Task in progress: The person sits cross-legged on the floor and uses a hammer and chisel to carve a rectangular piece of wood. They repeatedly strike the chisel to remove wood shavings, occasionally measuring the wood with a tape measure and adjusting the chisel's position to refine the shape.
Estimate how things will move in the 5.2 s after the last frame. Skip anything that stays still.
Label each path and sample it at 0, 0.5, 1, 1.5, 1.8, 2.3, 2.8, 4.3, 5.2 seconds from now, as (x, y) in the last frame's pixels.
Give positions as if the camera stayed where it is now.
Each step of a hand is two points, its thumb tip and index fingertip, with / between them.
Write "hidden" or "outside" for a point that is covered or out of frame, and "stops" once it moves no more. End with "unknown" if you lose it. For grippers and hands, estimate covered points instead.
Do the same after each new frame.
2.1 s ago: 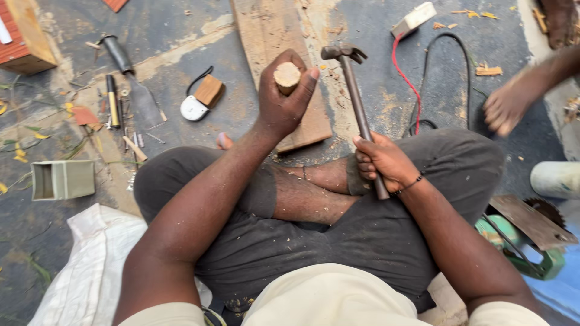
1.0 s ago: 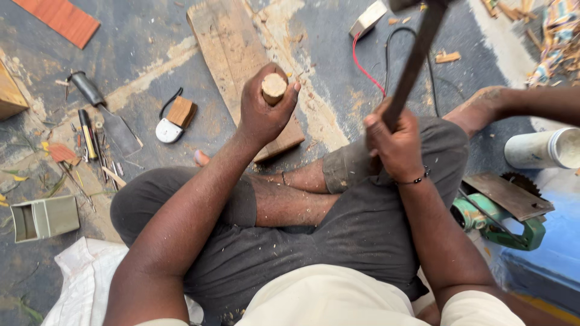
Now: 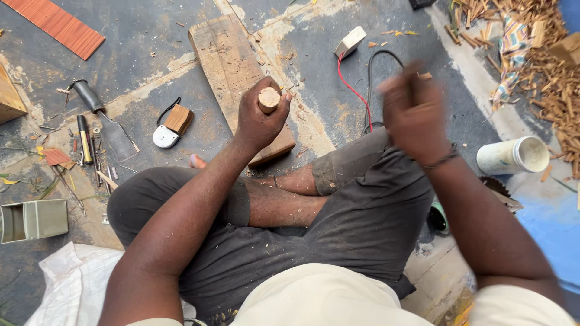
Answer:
metal claw hammer: (412, 77) (416, 70) (329, 101) (312, 111) (323, 95) (371, 59) (427, 50) (302, 96) (344, 83)
wooden-handled chisel: (267, 105) (265, 104) (229, 107) (244, 105) (243, 102) (256, 104) (244, 103) (249, 114) (223, 94)
left hand: (289, 95)/(278, 103) (286, 93)/(275, 100) (243, 88)/(235, 98) (269, 92)/(257, 100) (266, 91)/(254, 98) (279, 95)/(265, 100) (264, 92)/(254, 100) (266, 100)/(262, 102) (244, 76)/(235, 83)
right hand: (389, 85)/(392, 93) (383, 75)/(387, 89) (322, 135)/(330, 140) (309, 136)/(312, 136) (311, 129)/(310, 124) (342, 108)/(336, 109) (371, 100)/(378, 101) (342, 96)/(346, 92) (320, 110)/(325, 110)

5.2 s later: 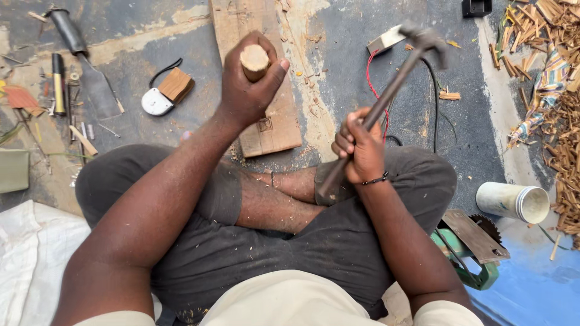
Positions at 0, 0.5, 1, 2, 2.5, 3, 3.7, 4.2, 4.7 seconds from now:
metal claw hammer: (388, 95) (331, 127) (348, 106) (344, 222) (345, 226) (339, 205) (348, 238) (343, 212) (344, 205)
wooden-handled chisel: (256, 74) (282, 71) (294, 125) (278, 161) (276, 158) (279, 156) stops
left hand: (286, 59)/(272, 64) (287, 85)/(287, 36) (316, 141)/(303, 125) (297, 184)/(287, 171) (294, 182)/(286, 171) (287, 178)/(292, 167) (278, 177)/(288, 169) (279, 176)/(288, 170) (282, 175)/(289, 168)
right hand: (352, 117)/(357, 118) (328, 130)/(323, 134) (335, 129)/(337, 127) (337, 204)/(367, 198) (336, 212)/(366, 203) (339, 200)/(361, 195) (334, 218)/(369, 213) (339, 199)/(362, 200) (340, 195)/(364, 195)

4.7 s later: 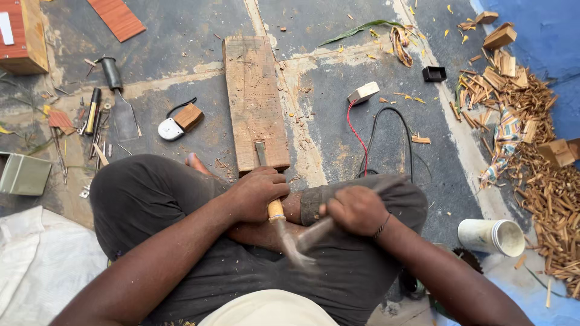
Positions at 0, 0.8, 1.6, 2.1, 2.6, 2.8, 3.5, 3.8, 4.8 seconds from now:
metal claw hammer: (324, 226) (331, 212) (329, 203) (322, 198) (327, 191) (327, 188) (342, 188) (341, 188) (333, 95)
wooden-handled chisel: (270, 186) (268, 178) (248, 97) (255, 104) (252, 105) (270, 112) (286, 115) (279, 108) (272, 106)
left hand: (273, 206)/(279, 199) (269, 203)/(279, 192) (264, 83)/(257, 80) (276, 97)/(270, 93) (269, 95)/(266, 88) (291, 108)/(286, 98) (304, 114)/(304, 103) (298, 104)/(294, 98) (289, 104)/(281, 101)
right hand: (320, 218)/(340, 217) (324, 194)/(345, 199) (323, 184)/(344, 192) (318, 179)/(338, 187) (321, 178)/(337, 183) (321, 179)/(334, 180) (329, 189)/(336, 177) (328, 191)/(336, 177) (338, 106)/(356, 104)

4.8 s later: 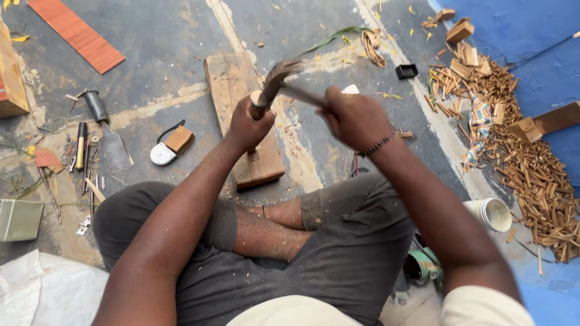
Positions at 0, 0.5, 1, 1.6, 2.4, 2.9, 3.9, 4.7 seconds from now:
metal claw hammer: (313, 100) (316, 90) (326, 163) (304, 147) (295, 149) (294, 148) (295, 144) (300, 140)
wooden-handled chisel: (256, 118) (255, 124) (252, 121) (246, 134) (245, 107) (248, 119) (285, 150) (243, 108)
left hand: (272, 113)/(264, 112) (273, 121)/(267, 120) (274, 121)/(264, 123) (251, 155)/(245, 144) (262, 77)/(255, 81) (260, 99)/(256, 108) (258, 146)/(263, 142) (247, 134)/(253, 128)
right hand: (319, 108)/(336, 105) (330, 100)/(336, 96) (319, 144)/(323, 149) (302, 153)/(303, 159) (290, 157)/(293, 162) (290, 156)/(293, 161) (293, 162)/(293, 157) (296, 154)/(298, 151)

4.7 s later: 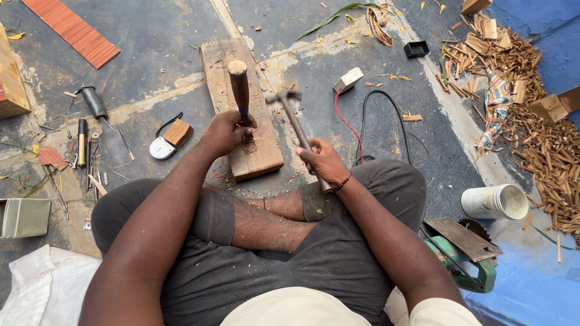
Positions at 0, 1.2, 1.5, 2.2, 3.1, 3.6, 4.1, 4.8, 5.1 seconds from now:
metal claw hammer: (302, 136) (343, 95) (370, 67) (324, 88) (345, 127) (344, 128) (339, 129) (354, 78) (304, 96)
wooden-handled chisel: (243, 104) (244, 105) (254, 112) (260, 118) (262, 117) (236, 109) (241, 106) (247, 112) (246, 113)
left hand: (248, 130)/(253, 124) (252, 130)/(251, 124) (256, 132)/(255, 128) (255, 135)/(258, 133) (256, 147)/(261, 143) (245, 136)/(238, 127) (250, 136)/(238, 130) (251, 139)/(242, 133) (250, 138)/(244, 133)
right hand: (296, 151)/(300, 148) (333, 139)/(334, 142) (342, 117)/(345, 123) (351, 114)/(365, 111) (337, 140)/(341, 146) (337, 138)/(341, 147) (334, 140)/(338, 146) (329, 121)/(339, 124) (320, 132)/(331, 129)

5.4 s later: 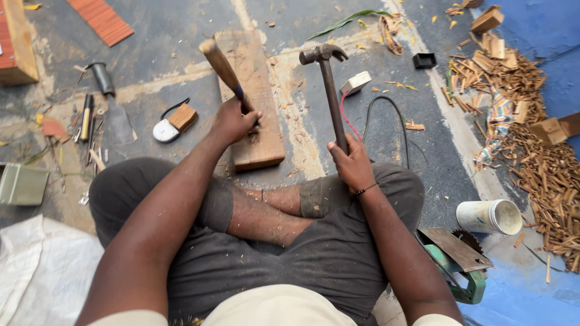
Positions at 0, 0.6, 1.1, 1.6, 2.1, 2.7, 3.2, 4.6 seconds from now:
metal claw hammer: (333, 104) (335, 105) (336, 110) (331, 113) (332, 113) (348, 91) (342, 106) (348, 139)
wooden-handled chisel: (235, 86) (243, 97) (240, 102) (242, 104) (247, 105) (269, 116) (274, 116) (259, 112)
left hand: (259, 114)/(249, 113) (252, 129)/(254, 120) (256, 130)/(253, 128) (259, 130)/(256, 128) (260, 127)/(256, 123) (268, 136)/(263, 131) (274, 135)/(269, 135) (259, 131)/(261, 130)
right hand: (329, 143)/(334, 150) (331, 143)/(332, 147) (331, 144)/(333, 149) (328, 146)/(329, 150) (329, 144)/(333, 150) (351, 128)/(357, 126) (362, 141)/(376, 138) (344, 158)/(345, 164)

